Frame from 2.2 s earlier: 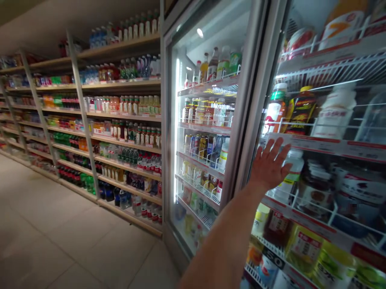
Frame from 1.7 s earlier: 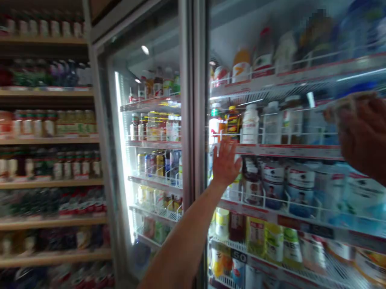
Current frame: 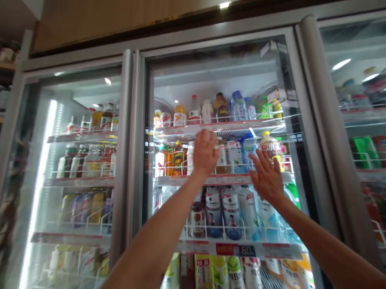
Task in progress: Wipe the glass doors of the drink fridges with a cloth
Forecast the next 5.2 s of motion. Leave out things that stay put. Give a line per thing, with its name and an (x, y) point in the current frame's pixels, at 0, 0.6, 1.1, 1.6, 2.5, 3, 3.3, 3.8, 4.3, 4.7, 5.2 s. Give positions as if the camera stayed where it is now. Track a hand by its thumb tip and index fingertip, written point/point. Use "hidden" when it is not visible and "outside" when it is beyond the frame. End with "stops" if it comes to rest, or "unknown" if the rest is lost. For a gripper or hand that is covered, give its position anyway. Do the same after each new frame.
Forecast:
crumpled beige cloth: (207, 138) (202, 147) (157, 135) (163, 148) (207, 150) (243, 139) (220, 145) (226, 151) (217, 158) (275, 168) (246, 172)
left hand: (214, 149)/(213, 136) (197, 156)/(201, 146) (176, 143)/(175, 131) (172, 157)/(171, 145) (209, 160)/(204, 142) (186, 175)/(176, 155) (186, 174)/(175, 155) (183, 182)/(171, 167) (175, 189)/(166, 174) (174, 191)/(166, 176) (172, 213)/(167, 198)
right hand: (249, 170)/(252, 153) (252, 172)/(252, 157) (251, 172)/(252, 156) (252, 171)/(252, 156) (217, 165)/(213, 148) (240, 148)/(237, 136) (217, 159)/(214, 144) (221, 164)/(220, 149) (212, 171)/(213, 157) (260, 174)/(269, 160) (235, 183)/(239, 168)

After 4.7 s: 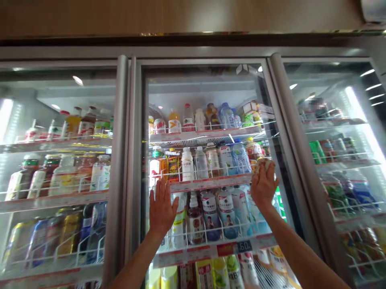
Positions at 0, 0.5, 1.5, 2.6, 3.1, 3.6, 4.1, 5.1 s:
crumpled beige cloth: (264, 167) (242, 173) (258, 199) (283, 229) (252, 218) (178, 203) (150, 182) (234, 149)
left hand: (176, 197)/(168, 182) (174, 221)/(171, 205) (176, 244)/(166, 226) (182, 270)/(173, 249) (168, 285)/(165, 259) (147, 279)/(144, 254) (128, 267)/(124, 242) (173, 172)/(165, 159)
right hand: (252, 173)/(259, 161) (233, 183)/(236, 169) (247, 210)/(251, 194) (269, 238)/(276, 223) (244, 232)/(247, 216) (181, 225)/(170, 210) (153, 201)/(141, 192) (232, 161)/(228, 147)

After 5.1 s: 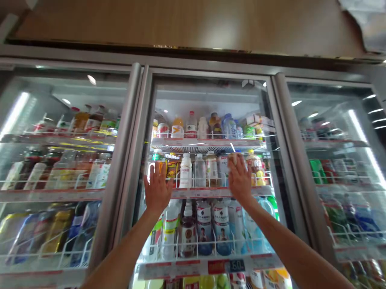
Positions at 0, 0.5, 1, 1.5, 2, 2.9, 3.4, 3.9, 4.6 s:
crumpled beige cloth: (235, 161) (226, 143) (218, 146) (192, 151) (219, 163) (239, 186) (223, 189) (214, 200) (264, 207)
left hand: (171, 178)/(165, 163) (171, 179)/(164, 164) (170, 179)/(164, 164) (169, 181)/(164, 166) (170, 180)/(164, 165) (187, 207)/(187, 190) (187, 207)/(186, 190) (186, 211)/(185, 193) (184, 219)/(185, 201)
right hand: (231, 172)/(229, 158) (224, 152)/(224, 139) (217, 158)/(214, 147) (194, 164)/(188, 152) (220, 177)/(215, 165) (238, 201)/(234, 185) (226, 206)/(220, 192) (221, 214)/(212, 200) (252, 221)/(253, 204)

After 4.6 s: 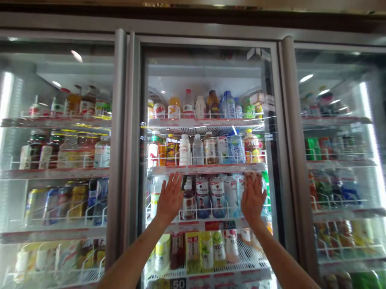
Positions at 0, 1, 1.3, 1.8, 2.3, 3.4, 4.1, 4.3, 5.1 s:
crumpled beige cloth: (253, 179) (219, 199) (159, 190) (157, 205) (156, 187) (177, 153) (202, 139) (218, 141) (262, 226)
left hand: (181, 191)/(182, 176) (221, 207)/(225, 197) (171, 198)/(172, 185) (161, 217)/(164, 203) (164, 198)/(163, 185) (178, 163)/(182, 151) (199, 150)/(204, 139) (216, 149)/(223, 142) (258, 233)/(272, 229)
right hand: (241, 191)/(243, 177) (237, 186)/(237, 173) (237, 185)/(237, 172) (238, 186)/(238, 174) (238, 187)/(238, 175) (239, 188)/(239, 176) (246, 178)/(251, 165) (253, 179)/(256, 166) (283, 203)/(280, 188)

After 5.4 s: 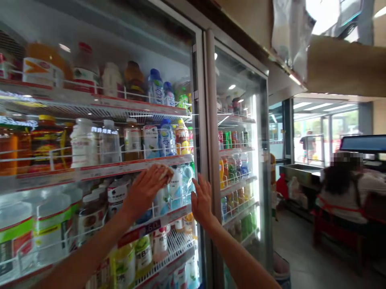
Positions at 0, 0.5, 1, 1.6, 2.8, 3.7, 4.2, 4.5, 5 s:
crumpled beige cloth: (162, 174) (107, 218) (32, 266) outside (86, 141) (146, 121) (118, 114) (110, 134) (95, 166)
left hand: (159, 192)/(172, 181) (95, 245)/(113, 230) outside/(35, 268) outside (68, 157)/(85, 140) (134, 130)/(146, 122) (112, 127)/(124, 115) (89, 141)/(101, 127) (66, 176)/(86, 160)
right hand: (194, 193)/(192, 179) (158, 206)/(152, 194) (133, 214)/(121, 201) (136, 210)/(126, 197) (149, 180)/(145, 165) (161, 170)/(162, 155) stops

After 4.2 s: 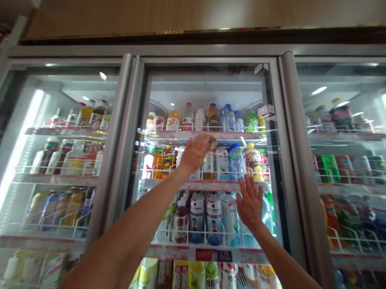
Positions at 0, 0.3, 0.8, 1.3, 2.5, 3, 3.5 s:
crumpled beige cloth: (207, 143) (202, 157) (193, 180) (182, 194) (170, 194) (197, 179) (219, 167)
left hand: (204, 152)/(210, 143) (191, 162)/(197, 152) (180, 184)/(189, 175) (173, 202)/(182, 193) (168, 209)/(166, 188) (162, 209)/(154, 190) (158, 209)/(153, 191)

